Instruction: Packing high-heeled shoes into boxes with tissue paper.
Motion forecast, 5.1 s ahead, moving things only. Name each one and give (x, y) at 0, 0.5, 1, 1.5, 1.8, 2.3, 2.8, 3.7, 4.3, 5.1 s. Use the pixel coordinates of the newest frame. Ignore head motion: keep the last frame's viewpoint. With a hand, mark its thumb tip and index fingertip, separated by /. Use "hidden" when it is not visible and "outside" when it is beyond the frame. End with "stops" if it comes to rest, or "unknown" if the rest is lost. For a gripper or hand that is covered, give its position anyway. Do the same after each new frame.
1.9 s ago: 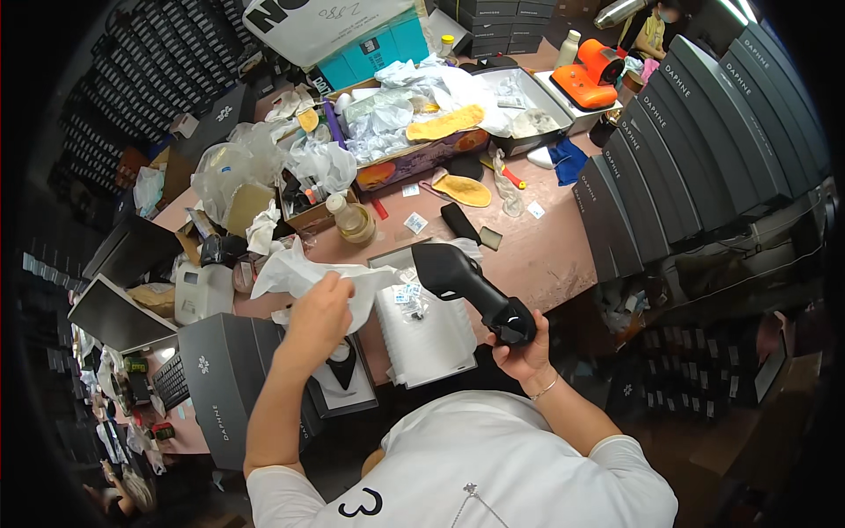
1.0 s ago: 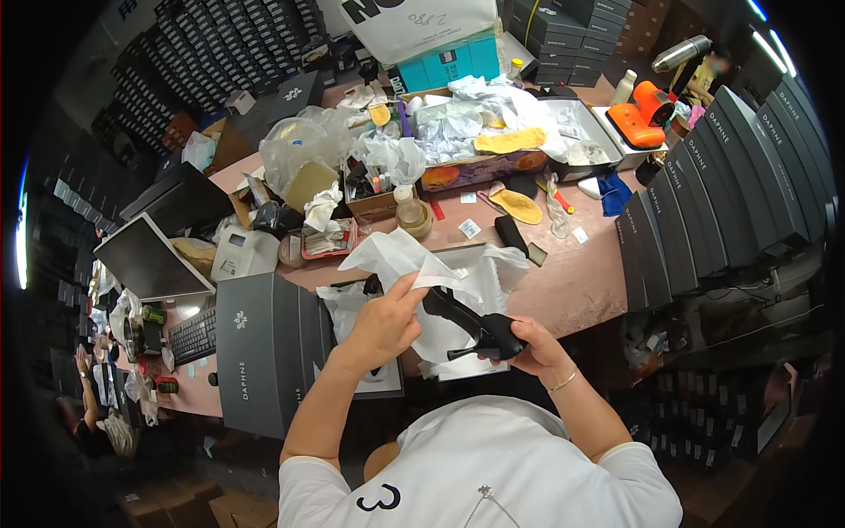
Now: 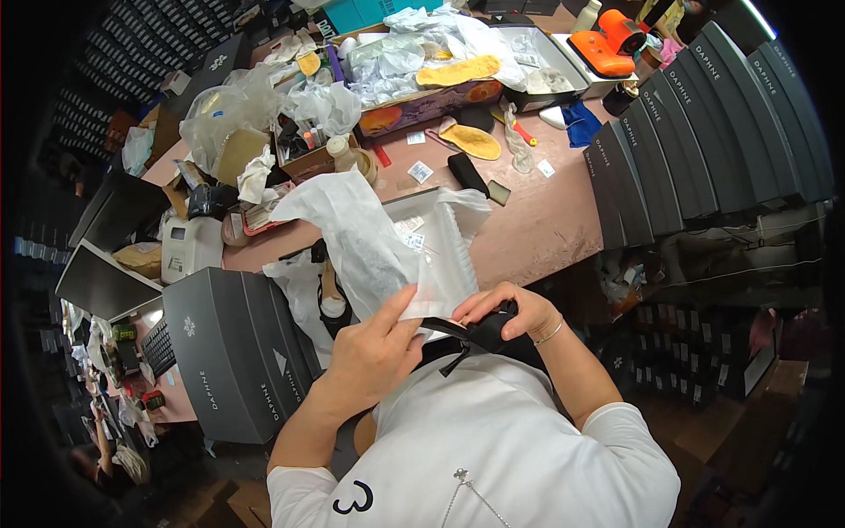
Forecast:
black high-heeled shoe: (456, 331) (433, 326) (480, 313) (414, 275) (396, 275) (460, 297) (577, 309) (623, 319) (608, 319) (399, 338)
white tissue shoe bag: (359, 244) (378, 241) (380, 230) stops
red lighter: (382, 156) (382, 156) (382, 156) (382, 156) (378, 161) (527, 274) (615, 312) (634, 311) (631, 306) (434, 196)
left hand: (415, 344)/(420, 310) (412, 294)/(407, 290) (411, 288)/(423, 282) (426, 266)/(427, 264) (388, 253)/(400, 258) (468, 261)/(472, 263) (599, 290)/(594, 293) (642, 300)/(634, 303) (625, 293)/(623, 303) (395, 301)/(427, 304)
right hand: (507, 341)/(468, 322) (483, 343)/(458, 324) (555, 324)/(530, 314) (395, 163)/(397, 153) (390, 165)/(388, 155) (529, 283)/(522, 264) (616, 309)/(608, 312) (652, 304)/(640, 315) (646, 297)/(635, 311) (424, 178)/(421, 177)

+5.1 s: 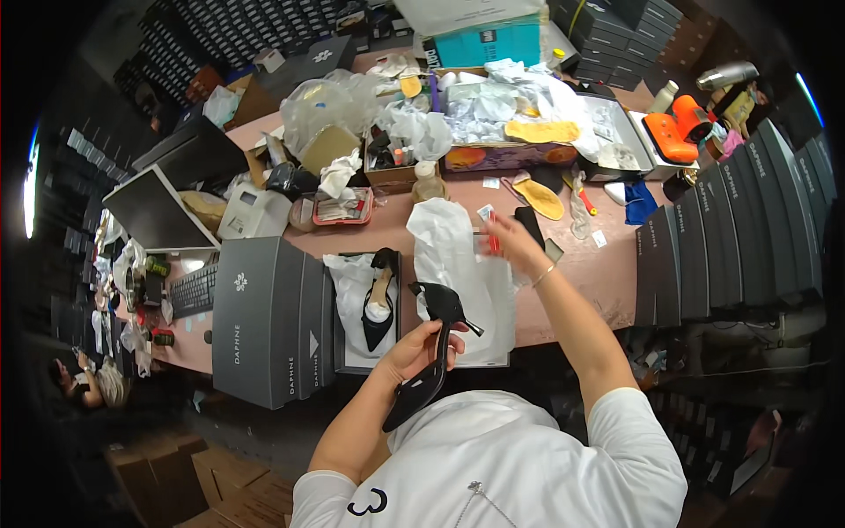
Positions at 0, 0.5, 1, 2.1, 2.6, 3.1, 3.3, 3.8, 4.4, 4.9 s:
black high-heeled shoe: (433, 354) (465, 402) (552, 316) (508, 334) (501, 303) (468, 304) (454, 272) (327, 250) (559, 301) (457, 293)
white tissue shoe bag: (446, 261) (446, 261) (435, 269) (473, 254) (474, 293) (474, 307) (467, 285) (380, 272) (544, 315) (461, 309)
red lighter: (494, 239) (452, 182) stops
white ribbed foam sheet: (495, 304) (495, 304) (495, 304) (495, 304) (495, 304) (495, 304) (495, 304) (495, 304) (459, 326) (487, 278)
left hand: (440, 320)/(467, 331) (498, 380)/(489, 380) (442, 340)/(442, 329) (463, 285)/(465, 277) (514, 363)/(517, 356) (517, 387)/(517, 380) (519, 409)/(520, 399) (359, 289)/(352, 273) (465, 302)/(469, 290) (461, 307)/(457, 289)
right hand: (491, 220)/(488, 218) (530, 372)/(495, 361) (608, 326)/(578, 331) (565, 338)/(529, 338) (517, 287)/(491, 271) (476, 310)/(461, 294) (460, 309)/(449, 284) (502, 291)/(502, 269) (523, 336)/(532, 309) (465, 301)/(467, 285)

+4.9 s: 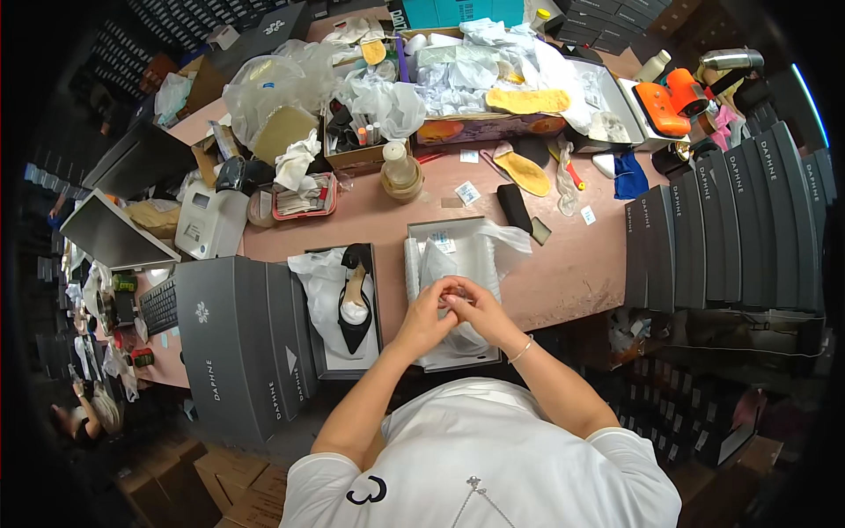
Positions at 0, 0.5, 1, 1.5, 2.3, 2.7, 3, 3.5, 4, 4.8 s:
white tissue shoe bag: (446, 298) (449, 294) (444, 263) hidden hidden hidden hidden hidden hidden hidden
black high-heeled shoe: (355, 298) (355, 298) (355, 298) (355, 298) (366, 296) (414, 377) (458, 323) (421, 298) (440, 304) (445, 303)
white tissue shoe bag: (322, 288) (322, 288) (322, 288) (322, 288) (322, 288) (340, 301) (343, 261) (348, 284) (356, 284) (366, 299)
white ribbed foam sheet: (475, 268) (433, 328) (447, 314) (463, 297) (493, 286) stops
left hand: (449, 305)/(444, 285) (413, 346)/(416, 347) (468, 384)/(467, 376) (469, 330)/(453, 302) (362, 281)/(359, 273) (366, 290)/(361, 269) (337, 238)/(333, 246) (345, 317)/(342, 311) (379, 305)/(390, 283) (400, 317)/(411, 291)
right hand: (453, 296)/(453, 275) (451, 330)/(460, 320) (455, 325)/(452, 318) (495, 277)/(495, 279) (425, 302)/(417, 254) (471, 376)/(444, 356) (527, 353)/(494, 334) (485, 291)/(451, 305) (503, 297)/(469, 306) (497, 293)/(459, 300)

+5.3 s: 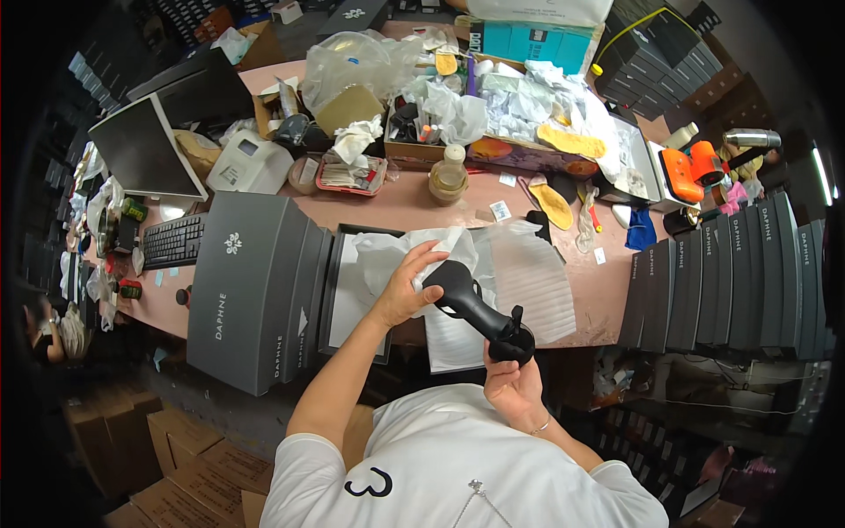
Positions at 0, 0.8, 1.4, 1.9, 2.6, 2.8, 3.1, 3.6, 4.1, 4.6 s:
black high-heeled shoe: (478, 310) (476, 302) (443, 318) (455, 271) (354, 279) (451, 298) (464, 274) (462, 286) hidden hidden
white tissue shoe bag: (403, 261) (418, 258) (367, 261) (446, 256) (358, 298) (444, 297) (459, 271) (460, 285) hidden hidden
white ribbed foam sheet: (520, 288) (520, 288) (520, 288) (520, 288) (520, 288) (520, 288) (520, 288) (497, 291) (436, 276) hidden
gray shoebox base: (465, 304) (465, 304) (465, 304) (465, 304) (459, 299) (461, 300) (461, 300) (461, 300) (450, 301) (487, 287)
gray DAPHNE shoebox lid: (360, 294) (360, 294) (360, 294) (360, 294) (360, 294) (360, 294) (360, 294) (359, 292) (493, 303) (494, 280)
left hand: (445, 294)/(443, 257) (424, 265)/(418, 249) (407, 309)/(425, 288) (463, 362)/(487, 358) (341, 317)/(318, 275) (400, 291)/(387, 237) (476, 300)/(456, 279) (395, 333)/(380, 325) (458, 341)/(433, 304) (449, 305)/(459, 297)
right hand: (522, 335)/(497, 330) (528, 322)/(501, 322) (498, 308)/(466, 313) (453, 308)/(448, 283) (461, 359)/(442, 344) (470, 366)/(481, 314) (459, 319)/(481, 293) (507, 294)/(521, 269) (517, 303)/(512, 301) (522, 317)/(542, 277)

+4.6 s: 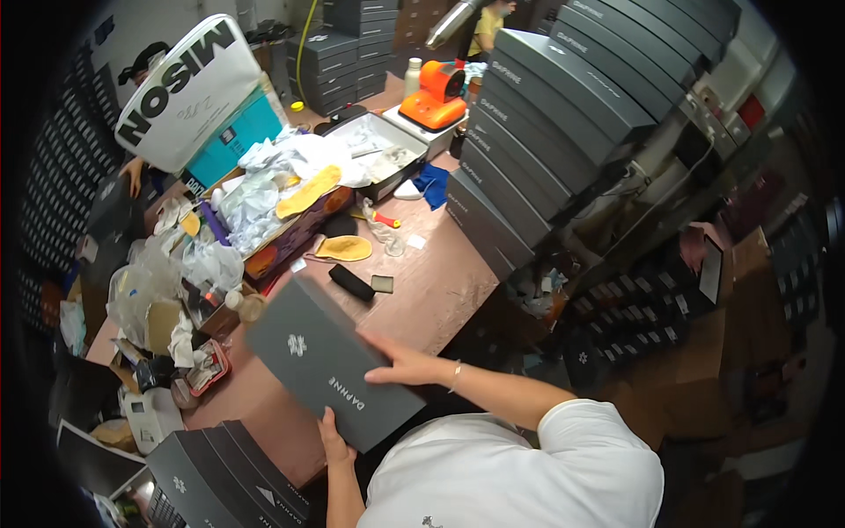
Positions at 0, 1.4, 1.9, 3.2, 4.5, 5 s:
gray DAPHNE shoebox lid: (191, 486) (330, 406) (331, 366) (288, 459) stops
gray shoebox base: (219, 475) (335, 412) (336, 372) (334, 366) stops
white ribbed foam sheet: hidden hidden hidden (296, 412) (287, 384) (287, 384)
black high-heeled shoe: hidden hidden hidden (328, 361) (328, 437) (328, 358)
white tissue shoe bag: hidden hidden hidden (325, 359) (328, 441) (226, 453)
left hand: (326, 406)/(334, 389) (292, 397)/(306, 400) (319, 402)/(333, 397) (327, 405)/(301, 397) (265, 431)/(296, 424) (189, 494)/(200, 479)
right hand: (371, 370)/(362, 324) (349, 381)/(348, 370) (356, 350)/(363, 360) (357, 393)/(359, 384) (359, 429)/(324, 404) (364, 352)/(357, 331)

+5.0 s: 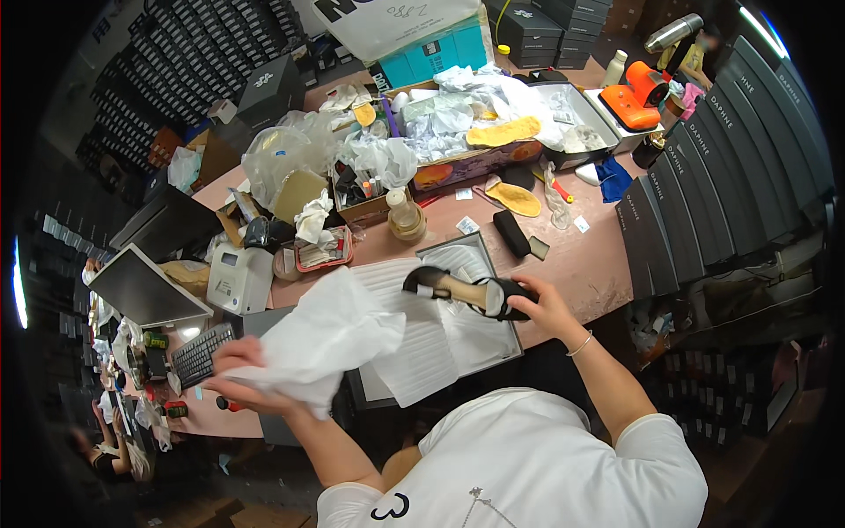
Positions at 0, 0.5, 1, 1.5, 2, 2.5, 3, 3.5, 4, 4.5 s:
black high-heeled shoe: (469, 292) (448, 379) (437, 369) (443, 371) (446, 379) (424, 365) (418, 370) (449, 364) (445, 371) (457, 380)
white tissue shoe bag: (323, 338) (364, 329) stops
crumpled white paper stuffing: (483, 296) (460, 358) (426, 350) (432, 353) (432, 361) (451, 334) (457, 287) stops
left hand: (256, 362)/(277, 352) (416, 339)/(442, 342) (404, 357)/(447, 347) (406, 359)/(447, 347) (416, 369)/(453, 361) (391, 361)/(431, 348) (385, 366)/(424, 354) (396, 361)/(427, 345) (394, 334)/(407, 332) (406, 330)/(419, 330)
right hand: (507, 301)/(507, 279) (471, 339)/(460, 317) (442, 358)/(416, 327) (439, 364)/(422, 331) (436, 377)/(417, 331) (456, 357)/(445, 316) (457, 347)/(452, 334) (410, 359)/(423, 361) (410, 368)/(414, 364) (414, 376)/(432, 377)

